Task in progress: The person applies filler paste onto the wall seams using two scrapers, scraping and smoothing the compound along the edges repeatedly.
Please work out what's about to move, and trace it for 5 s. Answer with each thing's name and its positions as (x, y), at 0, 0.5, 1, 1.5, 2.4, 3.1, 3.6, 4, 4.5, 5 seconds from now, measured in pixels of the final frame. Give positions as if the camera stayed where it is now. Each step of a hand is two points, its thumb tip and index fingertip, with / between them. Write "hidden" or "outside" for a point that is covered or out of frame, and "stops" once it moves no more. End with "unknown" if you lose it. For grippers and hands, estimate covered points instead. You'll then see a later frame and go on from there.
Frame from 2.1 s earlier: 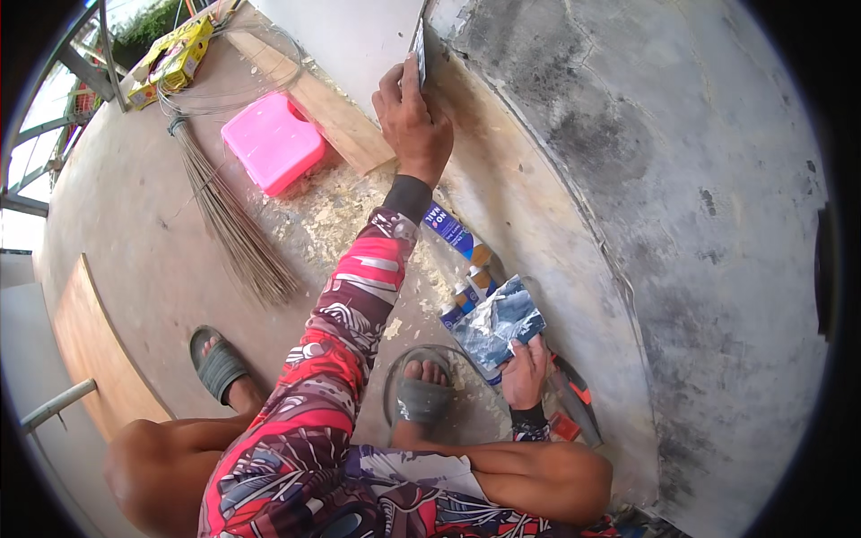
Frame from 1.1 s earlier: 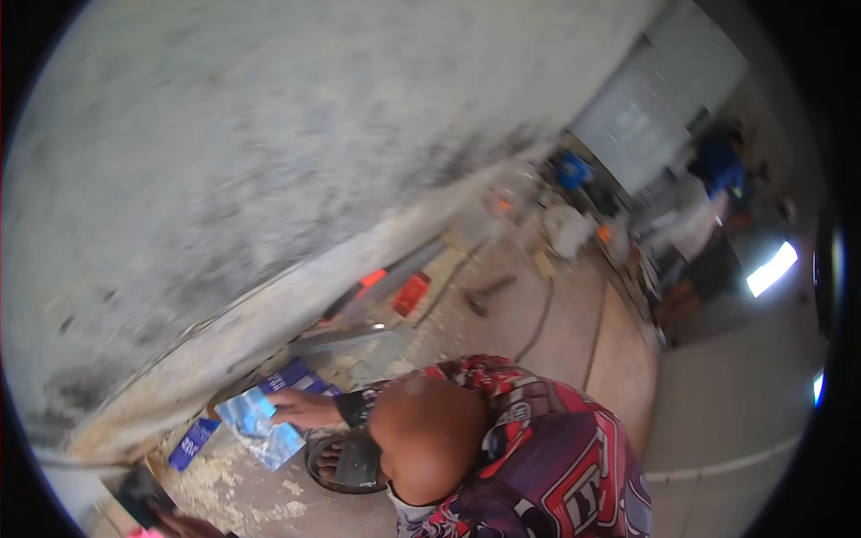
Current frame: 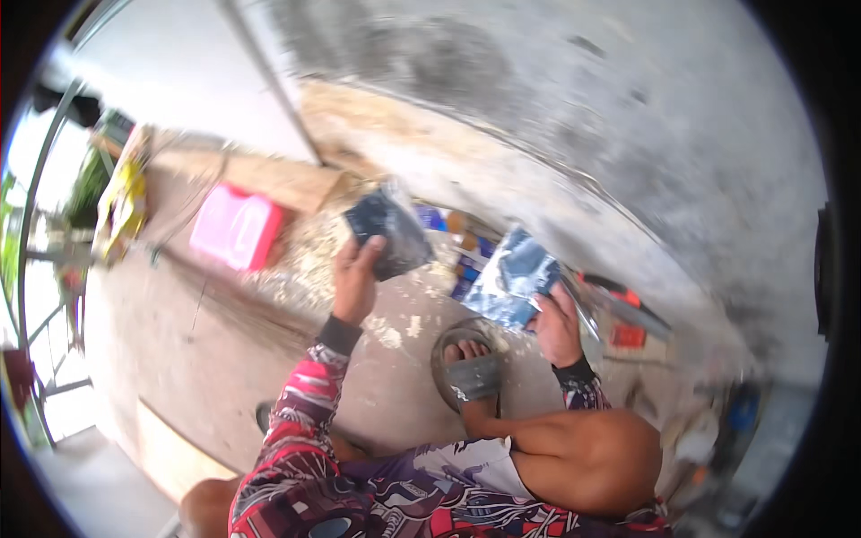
metal scraper with dark grip: (387, 233) (407, 277) (448, 303) (295, 191) (301, 143) (301, 156) (294, 150) (290, 135) (274, 135) (272, 123)
wide metal scraper smeared with filler: (513, 278) (465, 255) (477, 262) (482, 266) (488, 271) stops
left hand: (373, 246)/(380, 233) (381, 300)/(396, 274) (408, 328)/(434, 307) (301, 208)/(298, 197) (325, 162)/(293, 144) (321, 177)/(300, 157) (314, 161)/(307, 149) (311, 147)/(297, 132) (288, 156)/(274, 140) (293, 147)/(272, 128)
right hand: (531, 297)/(524, 277) (484, 265)/(475, 255) (491, 273)/(483, 264) (506, 274)/(496, 257) (510, 277)/(502, 262) stops

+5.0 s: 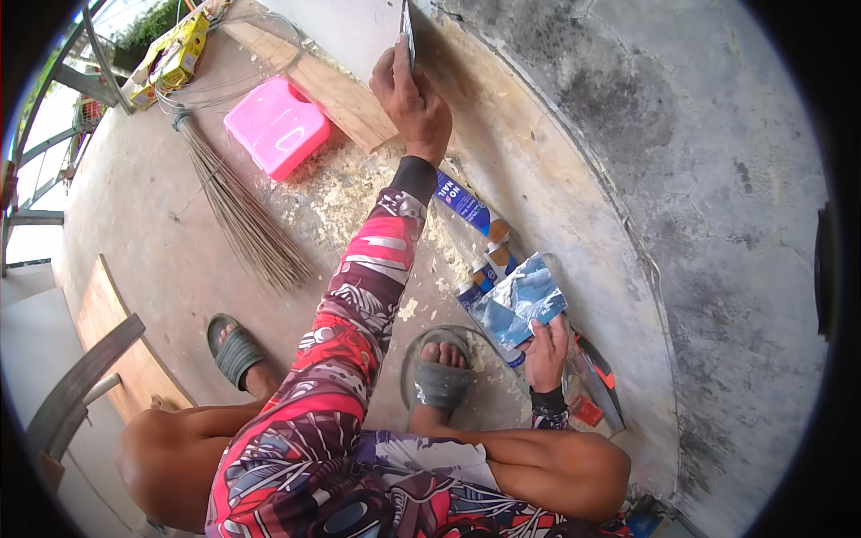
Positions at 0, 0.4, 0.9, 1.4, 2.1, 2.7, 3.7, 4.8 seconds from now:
metal scraper with dark grip: (408, 35) (426, 39) (397, 103) (411, 44) (460, 39) (494, 274) (404, 15) (412, 0)
wide metal scraper smeared with filler: (518, 301) (517, 302) (512, 299) (515, 301) (517, 298) (536, 272) (529, 290) (525, 293)
left hand: (413, 71)/(405, 40) (437, 75)/(421, 38) (409, 117)/(413, 110) (430, 62)/(431, 55) (451, 74)/(446, 32) (456, 280)/(491, 265) (405, 51)/(399, 15) (419, 45)/outside
right hand: (536, 319)/(534, 300) (534, 318)/(531, 301) (531, 316)/(528, 299) (532, 317)/(529, 303) (536, 316)/(535, 299) (551, 295)/(545, 280) (548, 309)/(545, 290) (544, 315)/(542, 294)

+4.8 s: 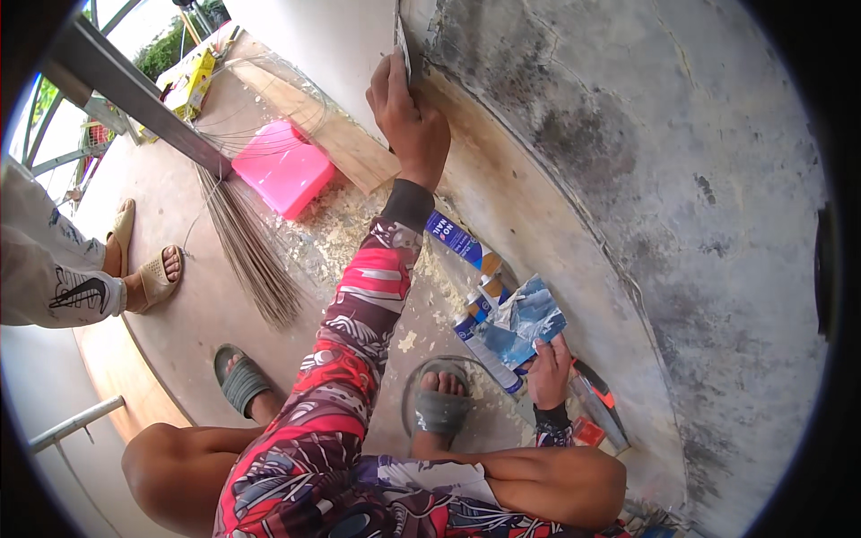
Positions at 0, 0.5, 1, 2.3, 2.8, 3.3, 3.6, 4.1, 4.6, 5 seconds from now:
metal scraper with dark grip: (404, 51) (401, 69) (437, 107) (400, 12) (435, 35) outside outside outside outside outside
left hand: (411, 94)/(400, 51) (402, 106)/(397, 69) (423, 130)/(421, 95) (409, 52)/(397, 9) (425, 66)/(421, 20) (465, 40)/outside (422, 13)/outside (434, 4)/outside outside outside

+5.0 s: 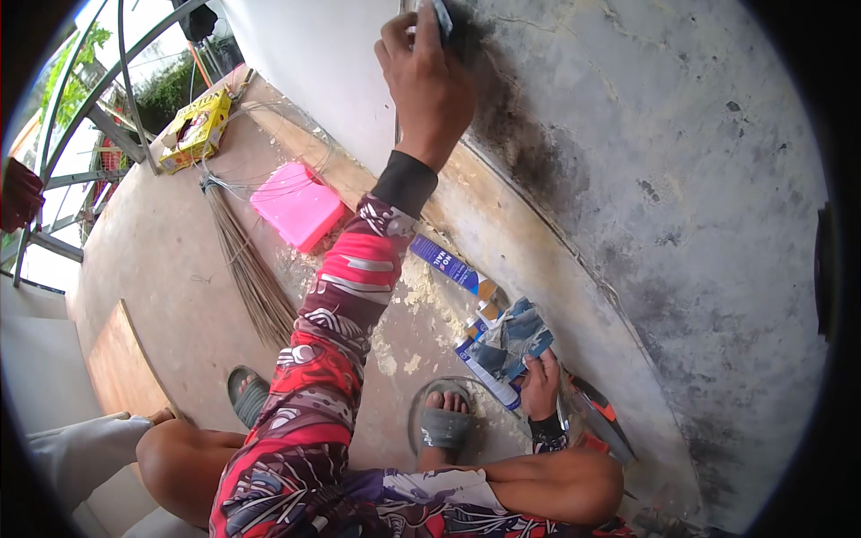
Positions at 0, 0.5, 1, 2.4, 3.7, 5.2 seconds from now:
metal scraper with dark grip: (436, 17) (398, 96) (442, 115) (404, 133) (394, 224) (325, 262)
wide metal scraper smeared with filler: (510, 342) (511, 344) (513, 340) (513, 340) (558, 293) (432, 315)
left hand: (442, 53)/(433, 7) (402, 118)/(400, 88) (431, 140)/(433, 105) (409, 155)/(404, 121) (396, 237)/(396, 216) (311, 246)/(317, 245)
right hand: (528, 358)/(524, 341) (530, 356)/(526, 342) (530, 355)/(526, 343) (532, 356)/(527, 343) (592, 313)/(575, 280) (457, 276)/(471, 294)

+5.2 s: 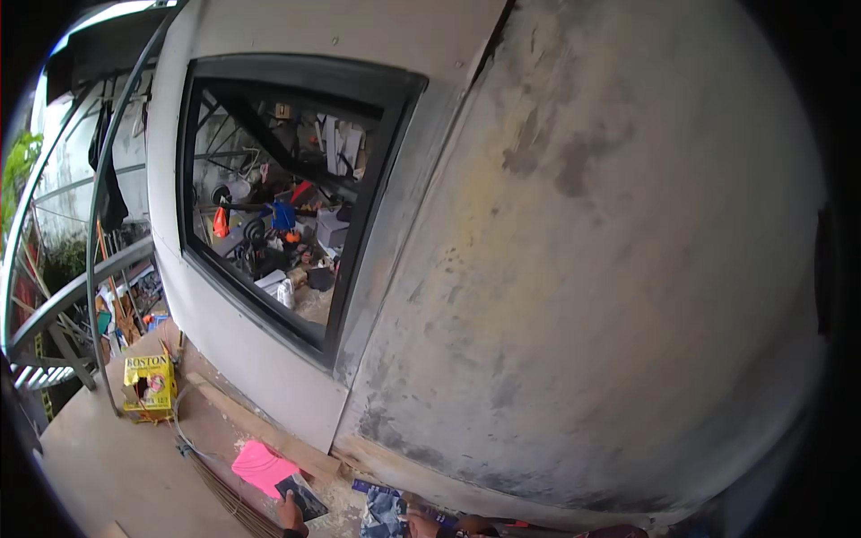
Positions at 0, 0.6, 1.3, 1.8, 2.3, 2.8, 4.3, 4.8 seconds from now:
metal scraper with dark grip: (301, 498) (317, 438) (603, 287) (448, 421) (410, 310) (531, 212) (389, 119) (421, 43)
wide metal scraper smeared with filler: (385, 514) (515, 420) (603, 347) (599, 308) (614, 286) (610, 271) (561, 305) (557, 306)
left hand: (290, 490)/(291, 488) (303, 474)/(305, 458) (632, 365)/(596, 283) (397, 507)/(431, 438) (150, 414)/(512, 208) (340, 276)/(535, 149) (380, 110)/(358, 118) (412, 32)/(401, 39)
right hand: (390, 493)/(400, 499) (560, 435)/(524, 416) (639, 363)/(606, 347) (636, 340)/(607, 314) (659, 342)/(622, 292) (653, 323)/(615, 277) (597, 322)/(564, 300) (592, 325)/(564, 306)

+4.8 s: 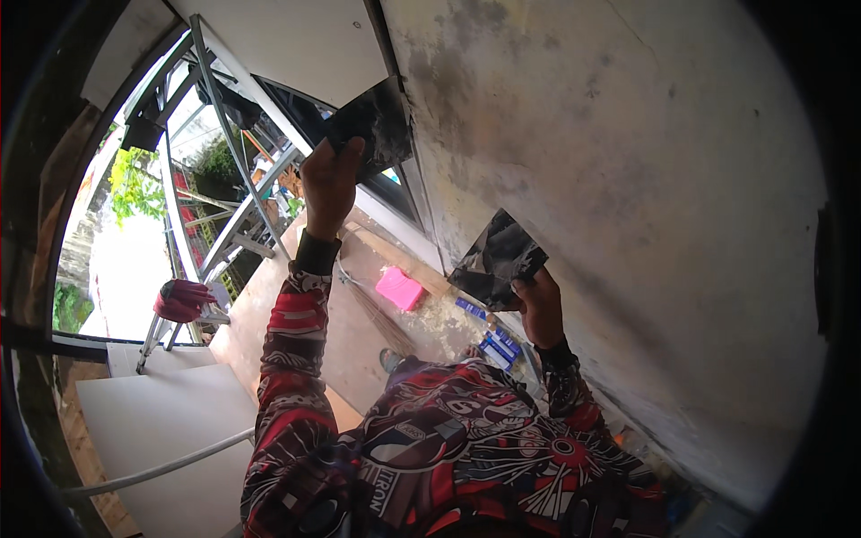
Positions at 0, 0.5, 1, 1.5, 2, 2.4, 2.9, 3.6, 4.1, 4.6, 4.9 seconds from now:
metal scraper with dark grip: (370, 130) (379, 137) (384, 125) (396, 121) (414, 110) (436, 130) (439, 253) (397, 231) (402, 287) (398, 269) (418, 228)
wide metal scraper smeared with filler: (498, 261) (500, 265) (510, 271) (512, 272) (512, 273) (510, 273) (496, 268) (485, 264) (482, 252) (477, 250) (470, 257)
left hand: (357, 140)/(358, 135) (373, 158)/(370, 159) (383, 149)/(379, 145) (396, 156)/(391, 138) (427, 150)/(413, 119) (440, 175)/(427, 145) (418, 227)/(434, 225) (387, 238)/(390, 229) (381, 302)/(397, 288) (376, 286)/(398, 269) (389, 247)/(398, 233)
right hand: (517, 281)/(509, 260) (521, 282)/(511, 261) (529, 287)/(521, 266) (531, 290)/(524, 264) (532, 292)/(526, 267) (530, 291)/(525, 265) (517, 285)/(504, 260) (507, 284)/(500, 257) (497, 277)/(491, 247) (496, 272)/(488, 255) (491, 272)/(483, 260)

